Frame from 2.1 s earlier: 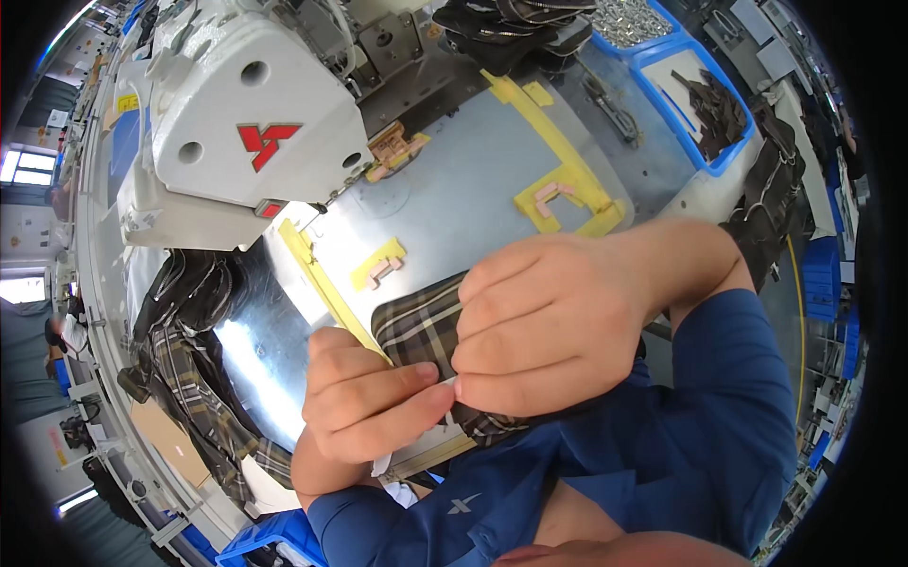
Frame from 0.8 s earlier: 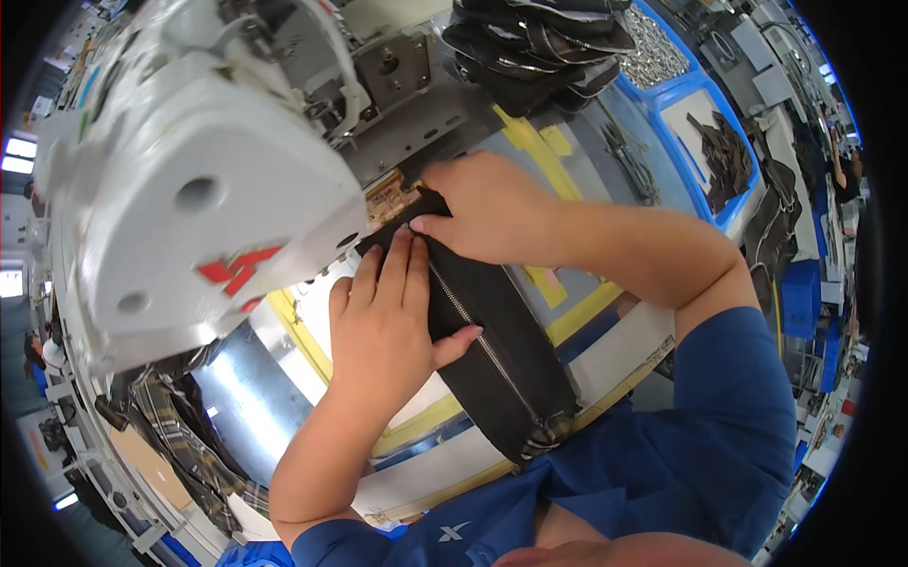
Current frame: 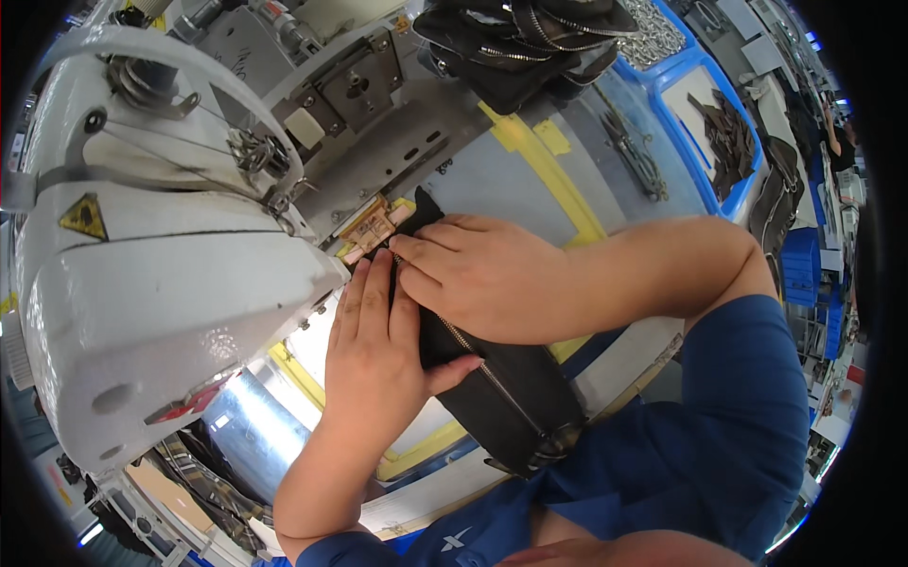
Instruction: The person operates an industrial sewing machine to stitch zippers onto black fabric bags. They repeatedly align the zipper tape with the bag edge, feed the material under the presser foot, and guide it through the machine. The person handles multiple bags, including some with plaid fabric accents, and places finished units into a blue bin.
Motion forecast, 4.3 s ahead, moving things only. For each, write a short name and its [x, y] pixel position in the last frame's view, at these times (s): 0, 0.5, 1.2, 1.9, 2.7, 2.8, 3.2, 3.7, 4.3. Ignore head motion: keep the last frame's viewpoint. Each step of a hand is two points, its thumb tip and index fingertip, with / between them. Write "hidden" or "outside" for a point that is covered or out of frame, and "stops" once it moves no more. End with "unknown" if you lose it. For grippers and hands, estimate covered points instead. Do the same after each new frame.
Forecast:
black zippered bag body with plaid end: [480, 361] [482, 368] [469, 354] [483, 354] [479, 359] [479, 362] [478, 360] [479, 359] [457, 368]
small black fabric tab: hidden hidden [679, 93] [404, 230] [404, 264] [405, 264] [399, 263] [394, 257] [367, 265]
left hand: [462, 362]/[404, 271] [463, 362]/[401, 274] [442, 332]/[396, 265] [467, 345]/[443, 297] [467, 351]/[440, 300] [465, 349]/[425, 292] [457, 344]/[400, 278] [453, 344]/[395, 274] [435, 338]/[367, 279]
right hand: [445, 303]/[413, 271] [439, 305]/[420, 277] [687, 104]/[687, 86] [421, 244]/[441, 232] [429, 274]/[412, 259] [428, 274]/[412, 258] [430, 274]/[426, 259] [446, 278]/[435, 261] [417, 288]/[399, 265]

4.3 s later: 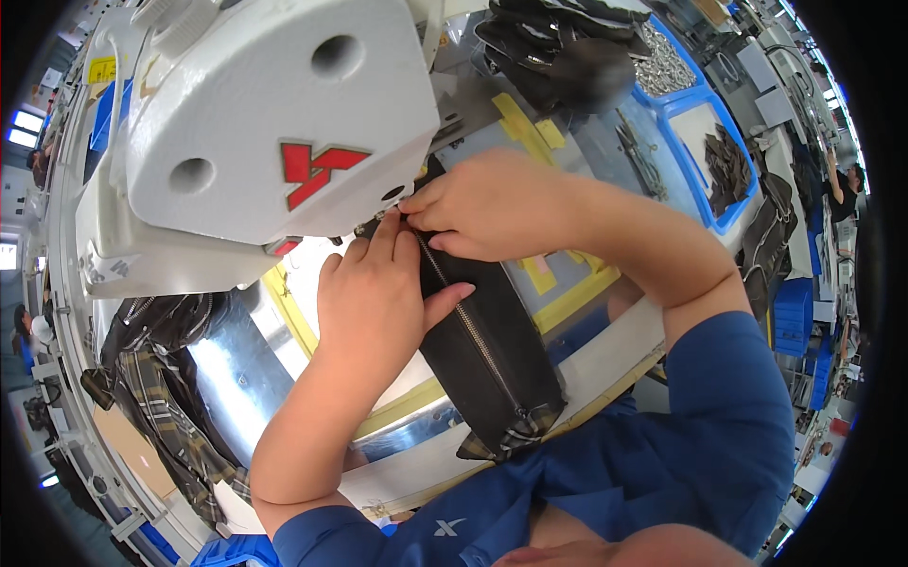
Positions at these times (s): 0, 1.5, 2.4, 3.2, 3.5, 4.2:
black zippered bag body with plaid end: [471, 326] [465, 321] [495, 309] stops
small black fabric tab: [403, 217] hidden hidden [439, 214] [433, 212] [433, 204]
silver metal ring: hidden [636, 67] [659, 36] [447, 226] [440, 220] hidden
left hand: [454, 296]/[401, 229] [457, 304]/[406, 235] [476, 303]/[452, 246] [476, 302]/[451, 241] [474, 298]/[442, 231] [477, 308]/[439, 226]
right hand: [446, 243]/[430, 224] [636, 68]/[645, 71] [665, 37]/[669, 29] [460, 218]/[456, 207] [459, 213]/[447, 204] [445, 202]/[440, 190]

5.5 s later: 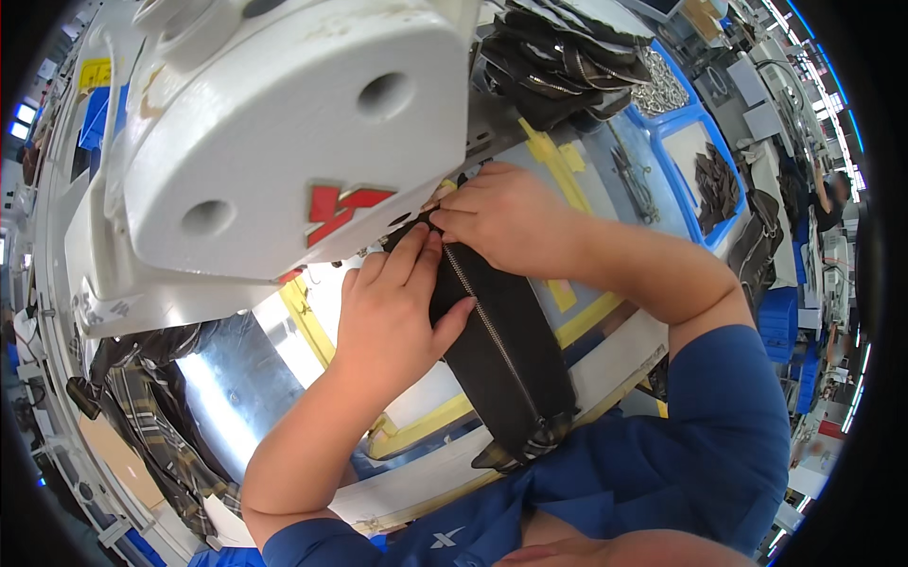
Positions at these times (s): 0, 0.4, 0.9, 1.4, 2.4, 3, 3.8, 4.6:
black zippered bag body with plaid end: [490, 329] [460, 346] [465, 348] [459, 345] [463, 359] [464, 354] [466, 354] [460, 344]
left hand: [458, 306]/[432, 240] [430, 298]/[396, 246] [428, 301]/[394, 250] [429, 308]/[391, 245] [464, 353]/[386, 247] [461, 346]/[384, 240] [460, 341]/[384, 236] [110, 372]/[91, 361]
right hand: [460, 235]/[451, 227] [431, 237]/[418, 228] [437, 248]/[427, 235] [434, 265]/[418, 229] [431, 310]/[413, 239] [430, 308]/[413, 231] [427, 309]/[410, 232] [416, 302]/[404, 216]

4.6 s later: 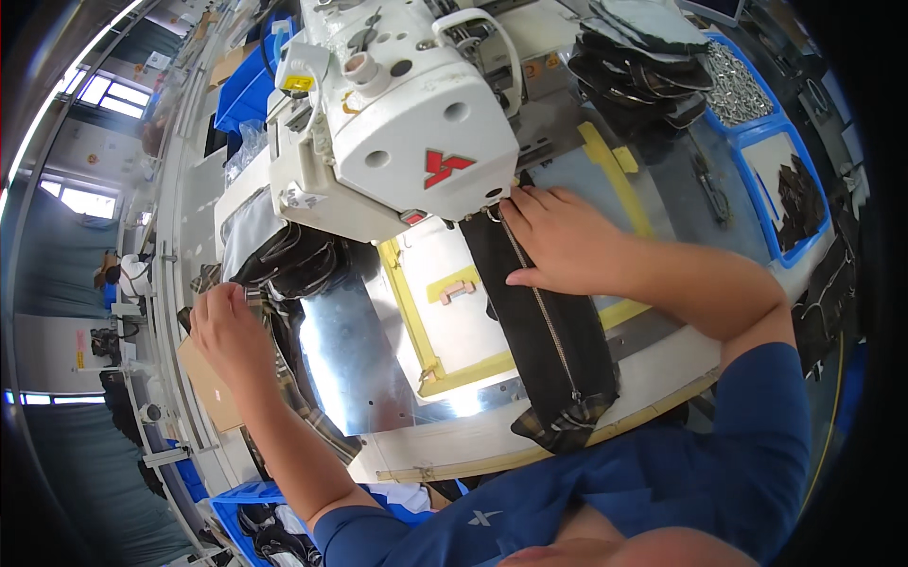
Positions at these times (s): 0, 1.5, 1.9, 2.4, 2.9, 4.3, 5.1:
black end panel with gray lining: [253, 241] [522, 297] [528, 301] [534, 304] [528, 305] [494, 269] [511, 268]
left hand: [243, 290]/[228, 279] [487, 266]/[481, 251] [494, 270]/[488, 260] [496, 274]/[494, 265] [482, 257]/[473, 264] [457, 214]/[445, 197] [458, 224]/[447, 204]
right hand: [515, 275]/[512, 203] [523, 255]/[518, 243] [525, 259]/[519, 251] [519, 263]/[521, 258] [508, 247]/[514, 242] [514, 196]/[507, 194] [513, 192]/[527, 188]

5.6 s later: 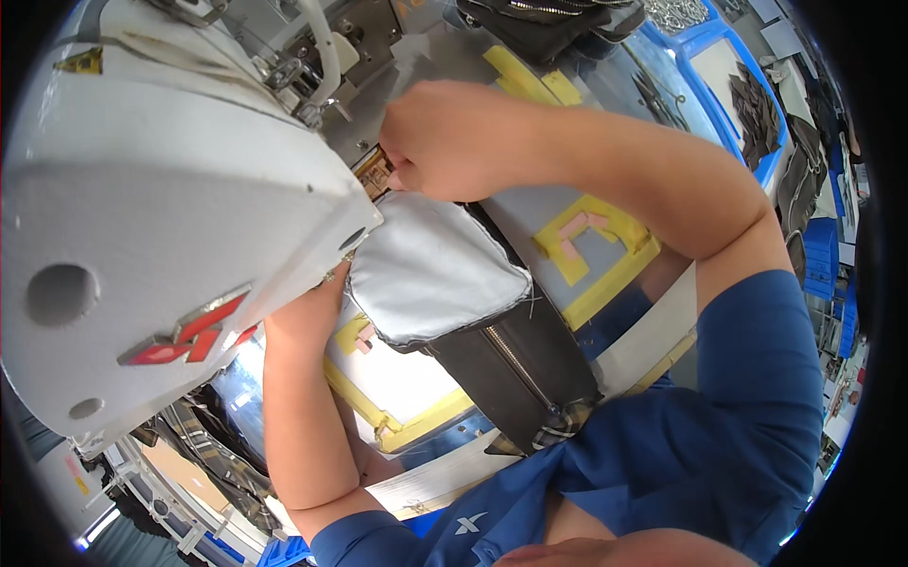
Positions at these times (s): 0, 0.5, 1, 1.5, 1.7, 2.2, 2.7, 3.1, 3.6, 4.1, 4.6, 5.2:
black zippered bag body with plaid end: [490, 330] [490, 330] [490, 330] [493, 326] [492, 329] [490, 335] [488, 340] [486, 335] [478, 330] [496, 322] [528, 322] [452, 448]
black end panel with gray lining: [433, 266] [436, 263] [444, 260] [457, 256] [458, 255] [448, 252] [447, 258] [440, 254] [427, 246] [440, 238] [459, 213] [281, 507]
left hand: [350, 241]/[318, 226] [353, 240]/[323, 221] [355, 302]/[323, 277] [420, 318]/[430, 246] [424, 306]/[433, 243] [438, 317]/[425, 250] [428, 314]/[421, 259] [442, 330]/[425, 263] [438, 327]/[426, 261] [460, 309]/[442, 250] [491, 284]/[471, 247] [205, 509]/[164, 503]
right hand: [402, 179]/[429, 166] [406, 176]/[430, 161] [405, 172]/[419, 158] [410, 170]/[426, 153] [418, 169]/[427, 155] [418, 176]/[391, 160] [429, 169]/[427, 158] [424, 173]/[423, 165] [424, 168]/[430, 160] [436, 159]/[435, 153] [457, 148]/[466, 135] [552, 424]/[548, 396]

